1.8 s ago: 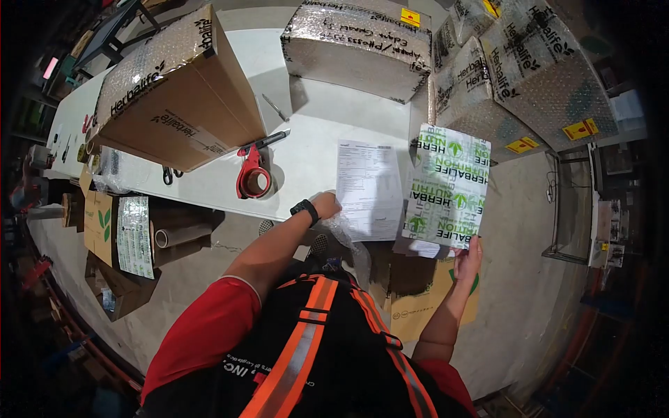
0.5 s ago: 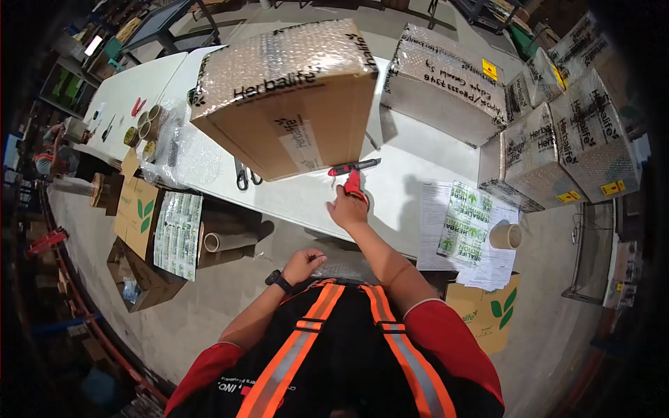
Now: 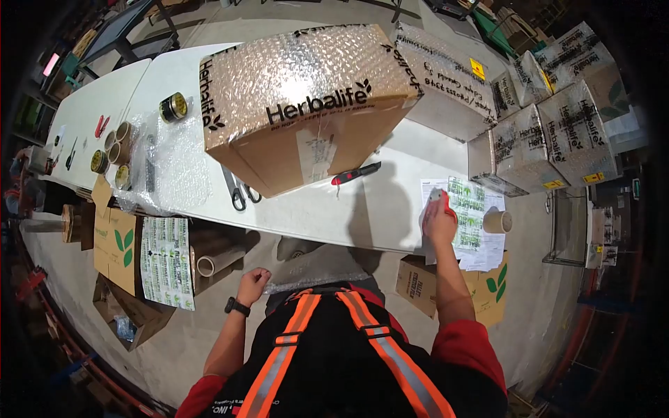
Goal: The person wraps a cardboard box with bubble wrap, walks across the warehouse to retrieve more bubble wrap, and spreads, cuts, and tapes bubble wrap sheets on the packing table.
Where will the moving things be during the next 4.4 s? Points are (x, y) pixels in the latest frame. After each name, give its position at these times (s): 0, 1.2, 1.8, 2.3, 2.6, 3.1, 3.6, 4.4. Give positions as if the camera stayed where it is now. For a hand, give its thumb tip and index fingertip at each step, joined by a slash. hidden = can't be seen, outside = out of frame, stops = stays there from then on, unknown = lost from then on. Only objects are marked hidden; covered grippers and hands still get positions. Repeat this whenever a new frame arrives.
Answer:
red and black utility knife: (356, 173) (414, 153) (430, 157) stops
black-handled scissors: (240, 189) (240, 189) (240, 189) (240, 189) (230, 201) (218, 202) (218, 216) (193, 262)
steel ruler: (228, 178) (228, 178) (228, 178) (228, 178) (216, 141) (222, 154) (221, 164) (203, 228)
bubble wrap sheet: (311, 272) (336, 258) (322, 207) (266, 236) (268, 235) (260, 231) (290, 240) (260, 240)
left hand: (269, 275)/(269, 276) (306, 271)/(304, 271) (303, 215)/(302, 217) (227, 161)/(212, 154) (215, 169)/(210, 159) (216, 196)/(214, 190) (218, 204)/(206, 214) (178, 277)/(180, 274)
right hand: (432, 212)/(442, 194) (422, 169)/(426, 166) (323, 238)/(316, 222) (285, 245)/(288, 244) (285, 241)/(288, 241) (282, 231)/(290, 231) (321, 242)/(325, 240) (296, 250)/(301, 250)

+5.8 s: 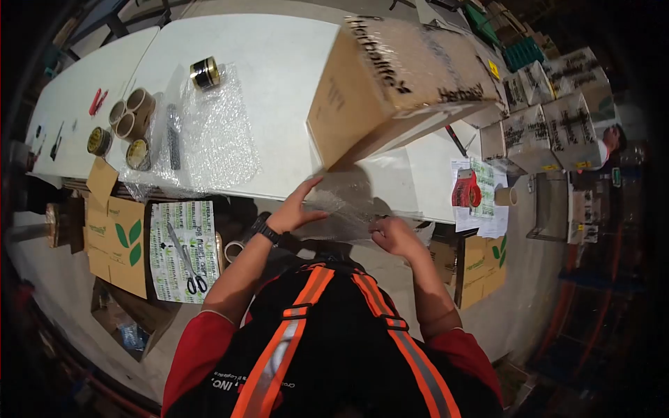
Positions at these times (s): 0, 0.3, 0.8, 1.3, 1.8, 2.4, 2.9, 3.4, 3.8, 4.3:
Herbalife cardboard box with bubble-wrapped top: (397, 94) (397, 94) (397, 94) (398, 82) (462, 134) (488, 160) stops
bubble wrap sheet: (350, 204) (387, 212) (395, 201) (402, 185) (409, 173) (419, 183) (342, 190) (301, 156) (327, 167) (349, 208)
left hand: (327, 215)/(324, 181) (353, 215)/(354, 190) (336, 208)/(336, 202) (361, 154)/(348, 146) (410, 132)/(402, 122) (401, 156)/(398, 155) (300, 183)/(299, 180) (273, 136)/(272, 137) (310, 162)/(312, 161) (310, 166)/(310, 163)
right hand: (374, 235)/(373, 231) (409, 229)/(406, 225) (480, 155)/(475, 147) (471, 58)/(469, 41) (528, 185)/(535, 168) (466, 227)/(477, 206) (381, 195)/(379, 183) (338, 167)/(341, 154) (343, 172)/(343, 169) (466, 276)/(461, 278)

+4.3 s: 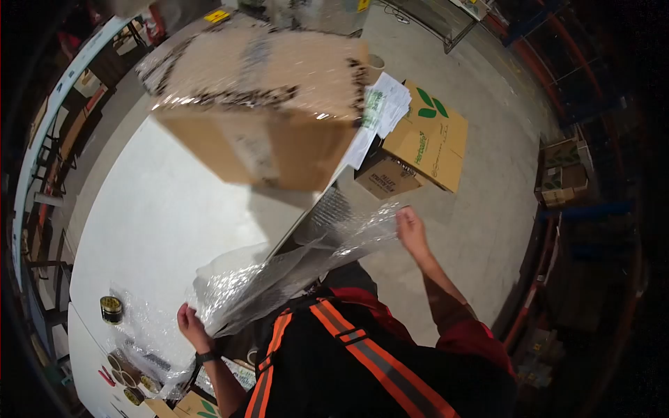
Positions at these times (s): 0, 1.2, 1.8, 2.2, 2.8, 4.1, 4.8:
bubble wrap sheet: (246, 287) (332, 270) (317, 304) (246, 357) (241, 335) (183, 296) (168, 314)
bubble wrap sheet: (355, 235) (440, 143) (433, 149) (433, 149) (433, 149) hidden hidden
left hand: (190, 309)/(188, 304) (306, 326)/(309, 332) (306, 331)/(305, 332) (239, 364)/(241, 362) (202, 376)/(212, 379) (160, 312)/(161, 315) (159, 352)/(153, 357)
right hand: (397, 213)/(395, 219) (407, 146)/(407, 145) (324, 285)/(298, 274) (268, 327)/(267, 321) (301, 260)/(300, 256) (224, 211)/(234, 207) (192, 220)/(192, 209)

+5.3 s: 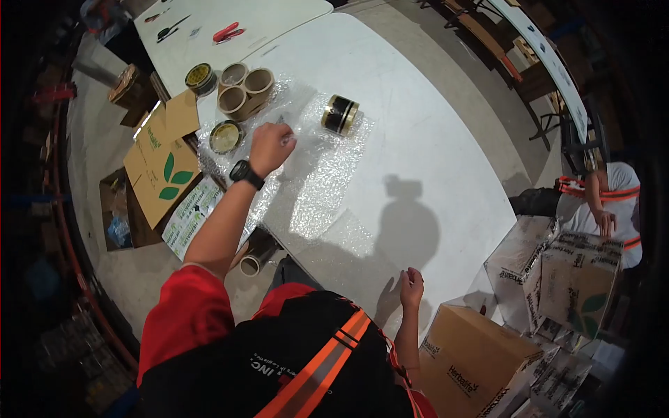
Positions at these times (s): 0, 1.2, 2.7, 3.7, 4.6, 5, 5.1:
large bubble wrap sheet: (329, 167) (322, 169) (390, 226) (428, 266) (430, 244) (422, 229) (425, 232)
black and yellow tape roll: (339, 114) (339, 114) (339, 114) (298, 172) stops
left hand: (290, 141)/(287, 138) (257, 131)/(253, 132) (403, 287)/(412, 278) (294, 166)/(299, 162) (388, 210)/(384, 212) (372, 199)/(364, 198) (359, 208)/(348, 204)
right hand: (405, 273)/(410, 269) (319, 251)/(314, 227) (436, 254)/(434, 245) (428, 299)/(432, 299) (445, 303)/(443, 301) (436, 301)/(433, 301) (432, 312)/(434, 312)

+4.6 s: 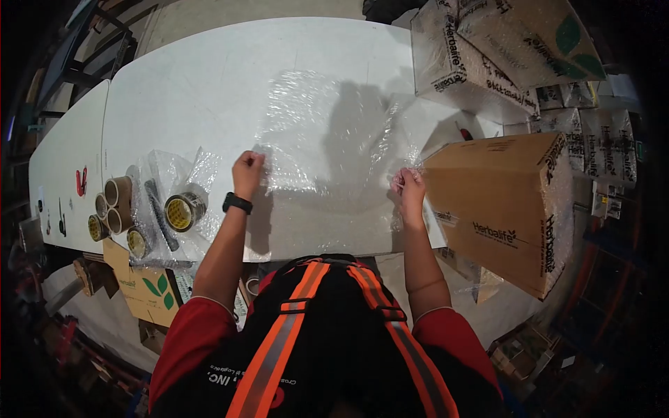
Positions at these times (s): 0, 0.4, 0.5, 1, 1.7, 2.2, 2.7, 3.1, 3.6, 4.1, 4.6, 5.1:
bubble wrap sheet: (329, 222) (329, 222) (329, 222) (329, 222) (329, 222) (329, 222) (329, 222) (329, 222) (329, 222) (327, 223) (308, 216) (316, 223)
large bubble wrap sheet: (334, 136) (318, 131) (323, 130) (324, 155) (322, 143) (319, 132) (317, 137) stops
left hand: (262, 156)/(261, 162) (245, 163)/(241, 168) (244, 181)/(237, 186) (254, 231)/(250, 234) (246, 213)/(237, 214) (242, 176)/(237, 181) (304, 206)/(292, 179) (304, 206)/(292, 181) (289, 200)/(272, 180) (255, 209)/(249, 210) (251, 228)/(252, 225) (252, 208)/(251, 200)
right hand: (404, 170)/(401, 170) (399, 174)/(398, 176) (407, 186)/(412, 184) (399, 222)/(403, 225) (402, 198)/(403, 203) (398, 179)/(402, 184) (370, 192)/(384, 171) (403, 196)/(415, 178) (404, 187)/(415, 178) (391, 195)/(395, 194) (356, 207)/(354, 185) (368, 198)/(368, 194)

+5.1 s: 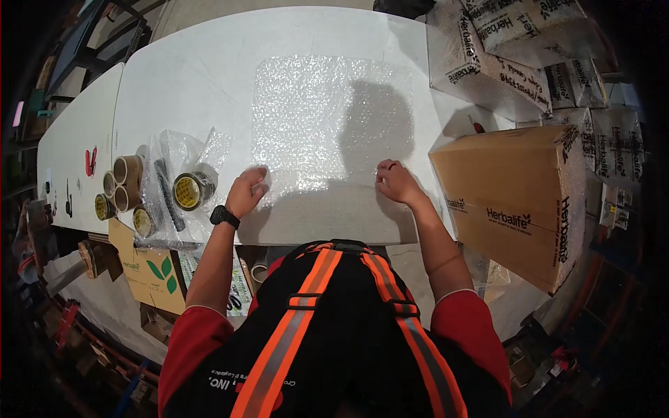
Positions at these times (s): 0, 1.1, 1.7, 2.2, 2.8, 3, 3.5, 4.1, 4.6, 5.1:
red tape dispenser: hidden hidden hidden hidden hidden hidden (521, 231) (486, 237) (442, 242) (438, 189)
bubble wrap sheet: (326, 209) (336, 209) (346, 212) stops
left hand: (262, 188)/(262, 181) (254, 177)/(250, 177) (297, 198)/(282, 172) stops
right hand: (381, 184)/(380, 181) (410, 185)/(416, 186) (376, 194)/(393, 170) (377, 195)/(393, 170) (427, 232)/(440, 221) (445, 251)/(452, 242) (506, 254)/(515, 251) (530, 258)/(533, 257) (448, 254)/(450, 250) (439, 204)/(442, 200)

